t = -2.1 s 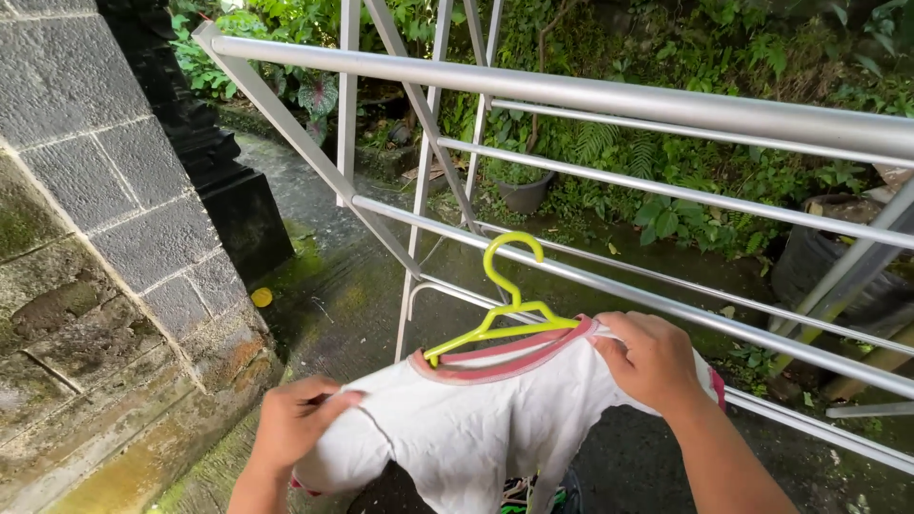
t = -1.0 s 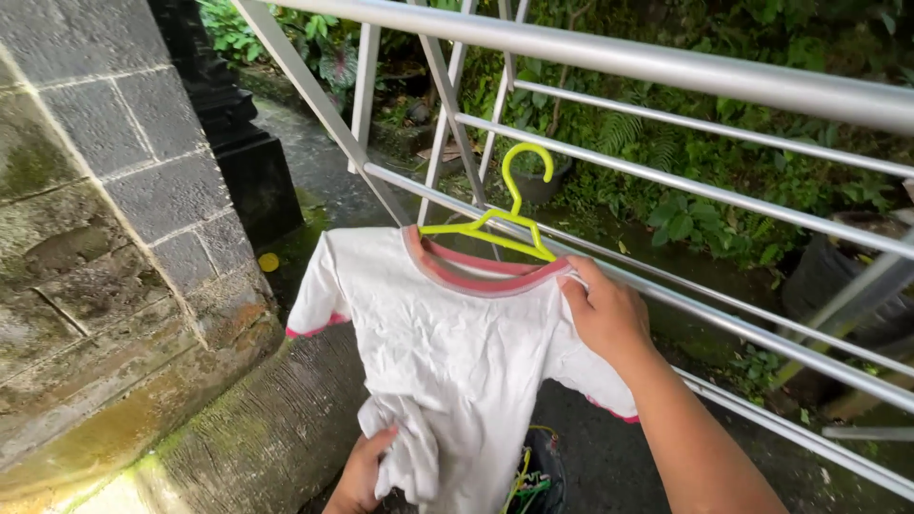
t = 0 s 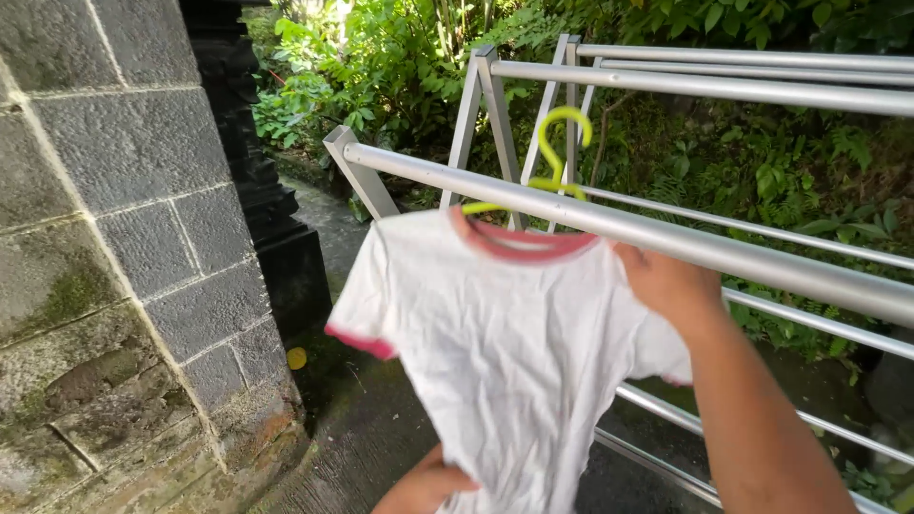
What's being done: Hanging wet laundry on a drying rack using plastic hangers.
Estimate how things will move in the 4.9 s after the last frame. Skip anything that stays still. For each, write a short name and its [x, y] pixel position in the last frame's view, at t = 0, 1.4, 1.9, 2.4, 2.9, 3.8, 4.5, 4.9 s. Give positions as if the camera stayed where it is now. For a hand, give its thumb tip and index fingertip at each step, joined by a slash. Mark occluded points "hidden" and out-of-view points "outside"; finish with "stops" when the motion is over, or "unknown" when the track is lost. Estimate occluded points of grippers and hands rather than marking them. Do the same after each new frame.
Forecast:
white T-shirt with pink trim: [507, 357] [386, 346] [385, 359] [375, 356] [389, 367] [380, 379] [375, 388] [375, 388]
yellow-green plastic hanger: [554, 186] [388, 199] [386, 230] [386, 230] [386, 230] [386, 230] hidden hidden
left hand: [478, 484]/[491, 438] [428, 449]/[420, 413] [349, 468]/[358, 479] [238, 346]/[207, 316] [152, 457]/[164, 452] [339, 504]/[326, 507] outside outside
right hand: [615, 247]/[598, 237] [459, 217]/[458, 206] [488, 239]/[475, 222] [509, 291]/[508, 272] [557, 283]/[569, 292] [496, 404]/[510, 409] outside outside

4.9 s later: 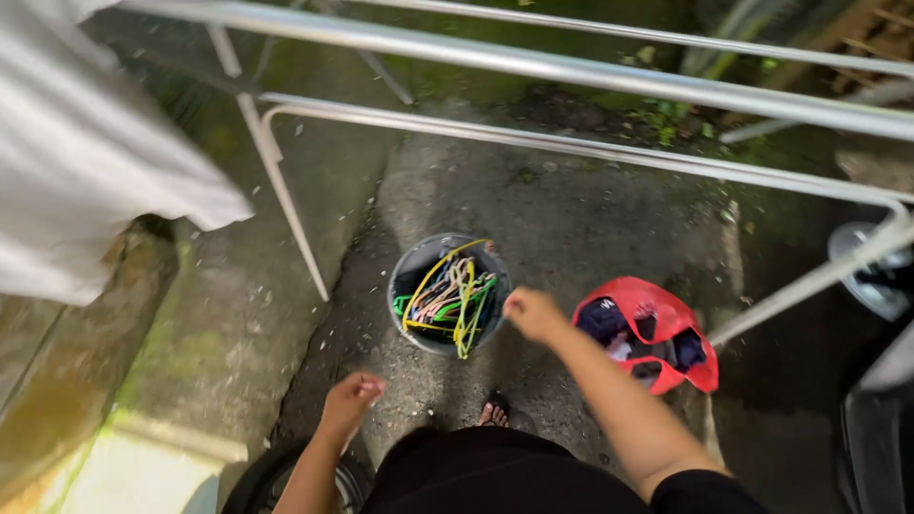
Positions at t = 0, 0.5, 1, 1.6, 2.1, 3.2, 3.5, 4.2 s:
navy blue printed shirt: [603, 320] [603, 320] [603, 320] [596, 321] [662, 329] [678, 307] [618, 301] [459, 307]
left hand: [382, 384]/[384, 388] [427, 372]/[429, 373] [523, 352]/[522, 356] [537, 331]/[537, 333] [556, 329]/[558, 331] [539, 342]/[532, 279] [482, 319]/[486, 319] [452, 275]/[463, 286]
right hand: [507, 308]/[505, 311] [566, 403]/[563, 407] [607, 362]/[616, 355] [580, 348]/[594, 331] [700, 336]/[701, 347] [891, 277]/[865, 250] [855, 222]/[855, 186] [563, 272]/[588, 232]

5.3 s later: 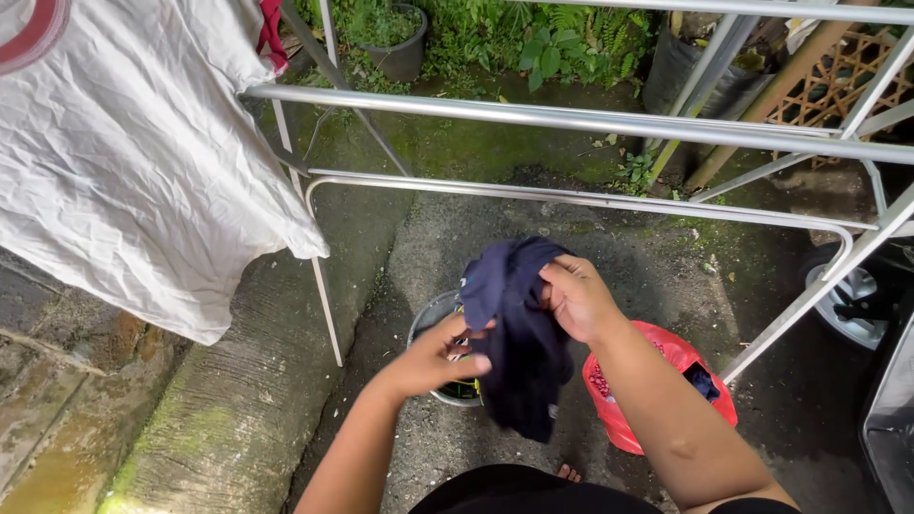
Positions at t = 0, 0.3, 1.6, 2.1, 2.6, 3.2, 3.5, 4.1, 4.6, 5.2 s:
navy blue printed shirt: [517, 328] [521, 313] [551, 316] [571, 317] [614, 314] [601, 324] [579, 317] [566, 324] [585, 341] [598, 332]
left hand: [489, 362]/[488, 319] [520, 409]/[495, 302] [526, 241]/[546, 215] [547, 230]/[566, 204] [608, 328]/[596, 300] [582, 264]/[584, 265] [556, 272]/[554, 270] [578, 270]/[579, 265] [544, 293]/[539, 290] [563, 325]/[570, 320]
right hand: [537, 265]/[545, 279] [551, 241]/[551, 253] [627, 246]/[615, 237] [618, 272]/[608, 270] [664, 227]/[645, 230] [670, 258]/[689, 252] [623, 299]/[631, 296] [609, 291]/[604, 286] [633, 281]/[624, 281] [672, 269]/[656, 272]

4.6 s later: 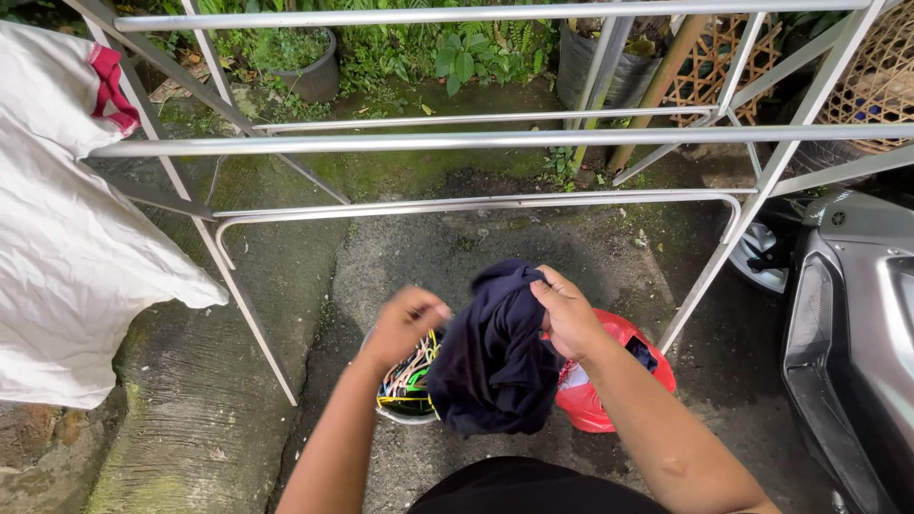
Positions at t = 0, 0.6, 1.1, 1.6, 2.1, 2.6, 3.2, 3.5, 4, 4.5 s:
navy blue printed shirt: [497, 350] [507, 339] [503, 351] [453, 371] [484, 352] [486, 325] [486, 349] [458, 363] [477, 346] [502, 332]
left hand: [450, 310]/[445, 308] [477, 337]/[485, 330] [485, 338]/[478, 347] [462, 290]/[464, 316] [457, 322]/[441, 277] [480, 337]/[472, 327] [437, 283]/[447, 287] [447, 271]/[456, 275] [460, 305]/[467, 287] [494, 344]/[495, 325]
right hand: [532, 283]/[525, 285] [560, 268]/[547, 273] [537, 275]/[536, 267] [472, 348]/[483, 311] [511, 289]/[506, 294] [514, 285]/[512, 288] [530, 276]/[538, 273] [485, 333]/[493, 294] [497, 274]/[498, 283] [509, 263]/[511, 276]

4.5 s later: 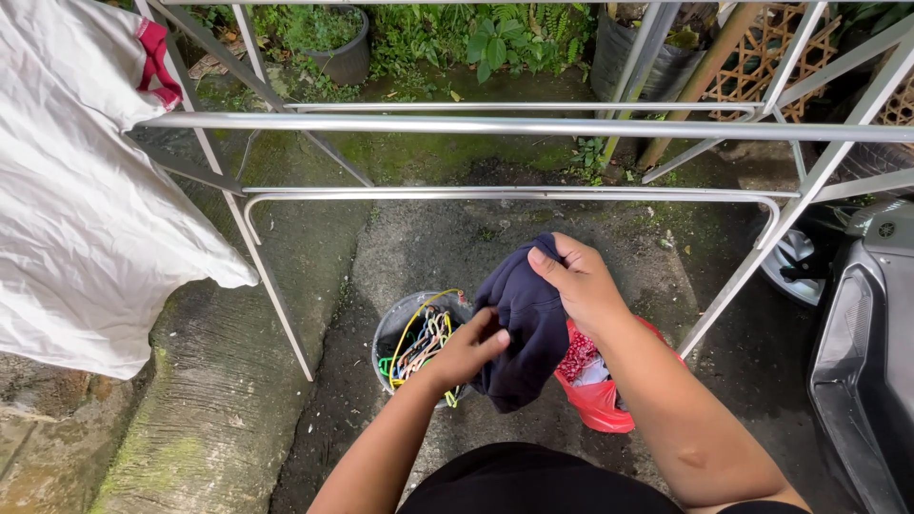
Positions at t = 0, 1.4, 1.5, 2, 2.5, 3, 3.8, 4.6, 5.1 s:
navy blue printed shirt: [523, 321] [509, 327] [507, 327] [506, 326] [492, 322] [499, 308] [489, 283] [477, 289] [489, 302]
left hand: [513, 332]/[515, 314] [526, 272]/[520, 251] [520, 278]/[526, 242] [503, 276]/[500, 231] [486, 260]/[477, 225] [494, 259]/[482, 208] [419, 225]/[409, 195] [414, 239]/[394, 268] [485, 253]/[476, 225]
right hand: [534, 251]/[536, 265] [569, 274]/[566, 247] [553, 282]/[557, 244] [554, 256]/[551, 248] [534, 264]/[522, 282] [549, 264]/[525, 269] [635, 210]/[643, 210] [664, 193]/[665, 199] [526, 251]/[519, 249]

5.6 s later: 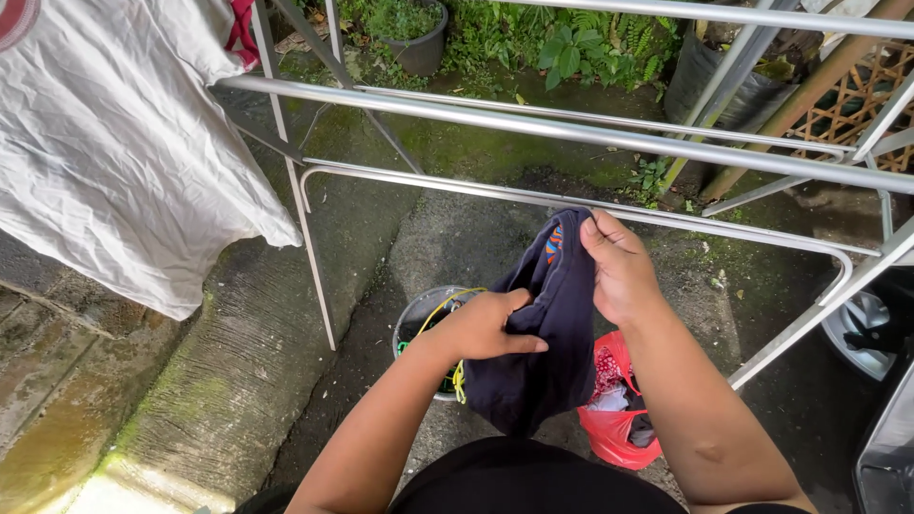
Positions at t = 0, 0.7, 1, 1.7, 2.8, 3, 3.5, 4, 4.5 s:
navy blue printed shirt: [546, 328] [494, 346] [480, 346] [504, 339] [496, 323] [488, 314] [489, 296] [460, 291] [446, 335]
left hand: [540, 346]/[530, 315] [536, 254]/[533, 270] [515, 327]/[502, 279] [496, 284]/[503, 273] [491, 274]/[499, 257] [491, 265]/[498, 242] [453, 245]/[488, 250] [350, 217]/[415, 211] [464, 296]/[499, 269]
right hand: [586, 223]/[571, 217] [523, 327]/[531, 224] [533, 285]/[526, 279] [524, 305]/[526, 298] [554, 305]/[556, 290] [569, 276]/[587, 282] [569, 244]/[548, 244] [735, 247]/[762, 215] [500, 287]/[504, 274]

